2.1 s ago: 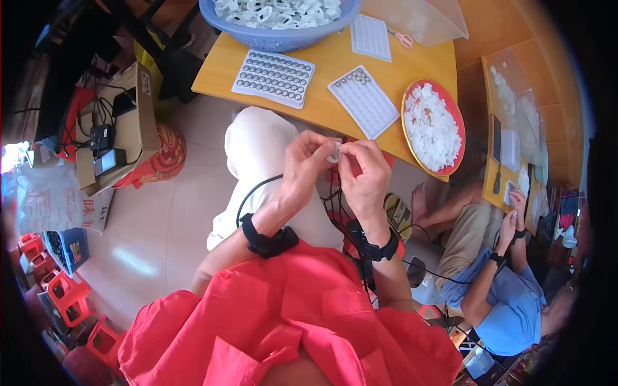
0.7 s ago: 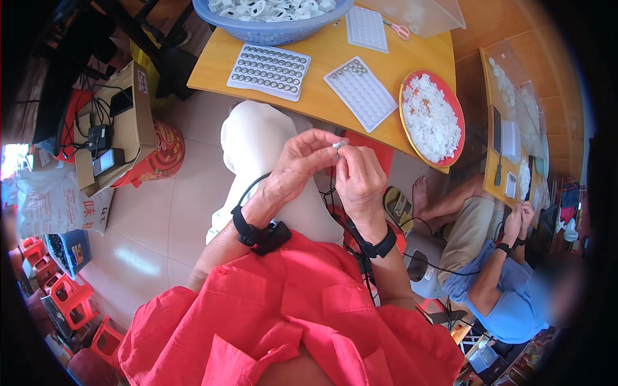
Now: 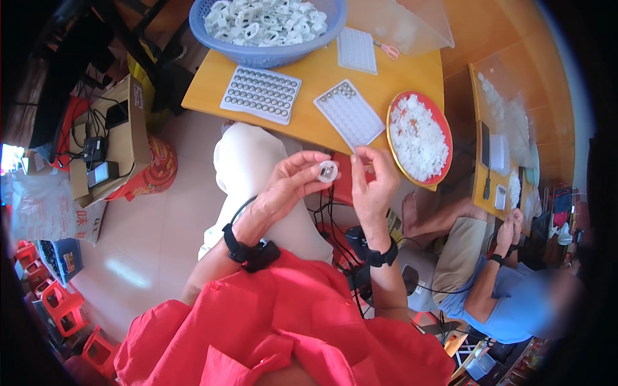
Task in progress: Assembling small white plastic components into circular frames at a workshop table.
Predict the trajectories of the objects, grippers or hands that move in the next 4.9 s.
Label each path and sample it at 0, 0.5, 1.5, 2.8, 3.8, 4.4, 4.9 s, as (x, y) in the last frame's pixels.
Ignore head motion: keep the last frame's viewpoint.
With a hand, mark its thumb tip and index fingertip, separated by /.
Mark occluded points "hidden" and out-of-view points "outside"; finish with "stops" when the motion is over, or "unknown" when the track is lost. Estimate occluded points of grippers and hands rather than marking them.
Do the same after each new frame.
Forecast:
silver button cell battery: hidden (350, 94) (344, 145) (328, 171) (326, 174) stops
right hand: (357, 158)/(360, 151) (351, 99)/(356, 93) (349, 148)/(348, 144) (333, 173)/(337, 168) (333, 176)/(335, 171) (323, 173)/(329, 171) (327, 169)/(330, 165)

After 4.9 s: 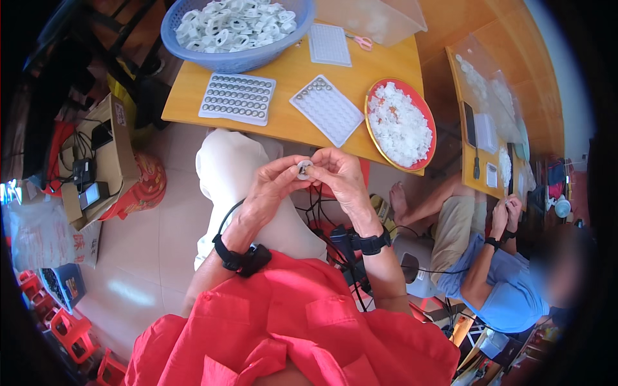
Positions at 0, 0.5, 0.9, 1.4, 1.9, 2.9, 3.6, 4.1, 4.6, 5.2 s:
right hand: (308, 167)/(311, 162) (304, 169)/(305, 166) (301, 176)/(306, 176) (314, 165)/(310, 161) (311, 170)/(311, 164) (314, 169)/(315, 161) (315, 173)/(315, 167) (315, 171)/(314, 161) (317, 177)/(318, 169) (316, 177)/(318, 167)

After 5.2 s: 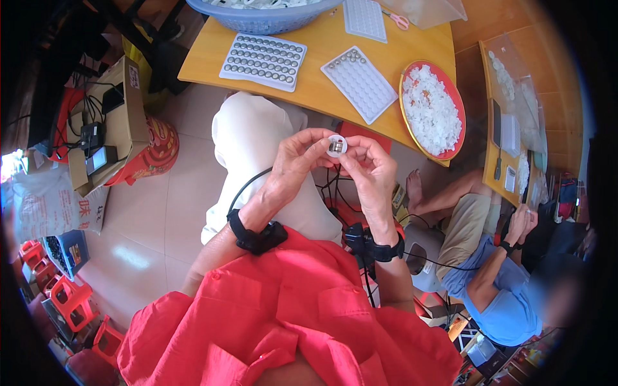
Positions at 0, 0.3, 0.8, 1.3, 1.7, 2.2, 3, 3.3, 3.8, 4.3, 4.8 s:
left hand: (326, 140)/(334, 137) (327, 142)/(336, 138) (331, 148)/(341, 140) (325, 144)/(339, 134) (330, 149)/(341, 141) (329, 151)/(337, 142) (326, 144)/(337, 136) (328, 145)/(337, 141) (325, 151)/(336, 146) (320, 148)/(334, 145) (319, 152)/(337, 146)
right hand: (344, 153)/(347, 142) (342, 152)/(345, 141) (341, 146)/(343, 143) (341, 150)/(346, 142) (341, 158)/(344, 140) (340, 157)/(342, 142) (338, 152)/(351, 133) (330, 162)/(343, 148) (328, 162)/(332, 144) (353, 153)/(359, 136) (426, 117)/(428, 110)

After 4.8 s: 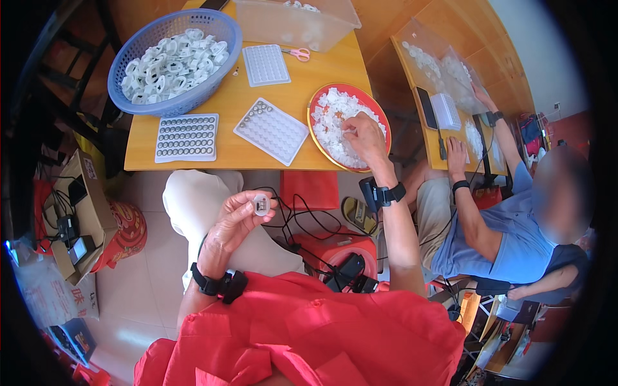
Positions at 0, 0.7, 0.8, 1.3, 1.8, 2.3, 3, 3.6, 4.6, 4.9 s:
small white plastic cover: hidden (352, 126) (348, 128) (298, 170) (266, 200) (265, 202) (266, 205) (271, 197) stops
left hand: (249, 206)/(265, 194) (247, 207)/(266, 195) (247, 207)/(267, 195) (248, 199)/(268, 189) (248, 197)/(264, 189) (251, 198)/(265, 191) (256, 200)/(269, 192) (258, 198)/(269, 186) (265, 198)/(268, 192) (265, 198)/(269, 193)
right hand: (348, 135)/(347, 128) (351, 128)/(346, 121) (347, 132)/(342, 126) (306, 171)/(298, 159) (273, 198)/(264, 192) (273, 199)/(267, 194) (274, 200)/(270, 198) (274, 196)/(278, 188) (270, 199)/(275, 196) (271, 198)/(276, 195)

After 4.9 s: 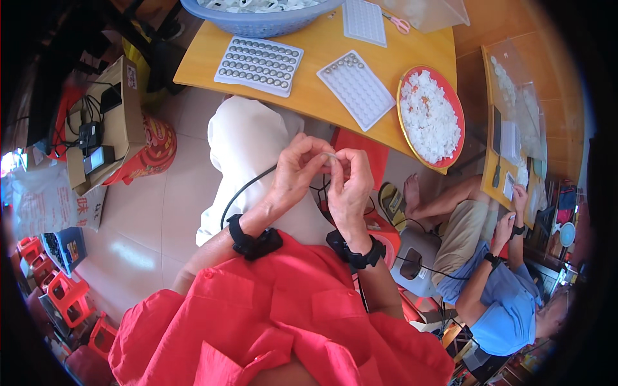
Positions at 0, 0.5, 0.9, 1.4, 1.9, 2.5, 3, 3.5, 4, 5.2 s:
round white plastic housing: hidden hidden hidden hidden hidden hidden outside (339, 36) (333, 152) (322, 157)
left hand: (325, 156)/(331, 152) (320, 159)/(324, 150) (326, 157)/(327, 138) (329, 158)/(331, 136) (334, 162)/(340, 145) (335, 163)/(342, 152) (336, 163)/(343, 155) (319, 154)/(330, 144) (319, 151)/(331, 132) (309, 156)/(326, 142)
right hand: (332, 158)/(338, 157) (332, 160)/(336, 154) (337, 151)/(340, 145) outside (315, 3)/(299, 3) outside outside (342, 36)/(345, 31) (344, 152)/(343, 149) (364, 74)/(363, 64)

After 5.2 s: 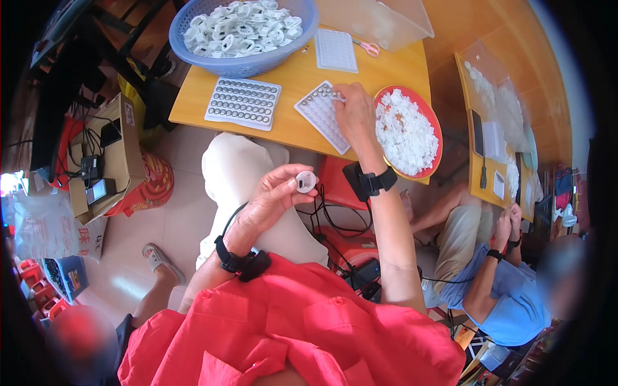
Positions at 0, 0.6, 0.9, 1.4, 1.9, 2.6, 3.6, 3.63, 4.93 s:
silver button cell battery: hidden hidden hidden (336, 90) (309, 174) (308, 177) (312, 182) (311, 182) (316, 183)
left hand: (293, 181)/(308, 168) (298, 180)/(313, 172) (293, 177)/(311, 166) (291, 175)/(309, 165) (293, 174)/(307, 163) (300, 177)/(311, 167) (302, 180)/(312, 172) stops
right hand: (339, 102)/(337, 92) (338, 102)/(339, 96) (339, 100)/(339, 95) (343, 96)/(339, 91) (316, 177)/(316, 172) (318, 178)/(316, 173) (318, 188)/(317, 180) (318, 188)/(317, 181) (321, 188)/(326, 182)

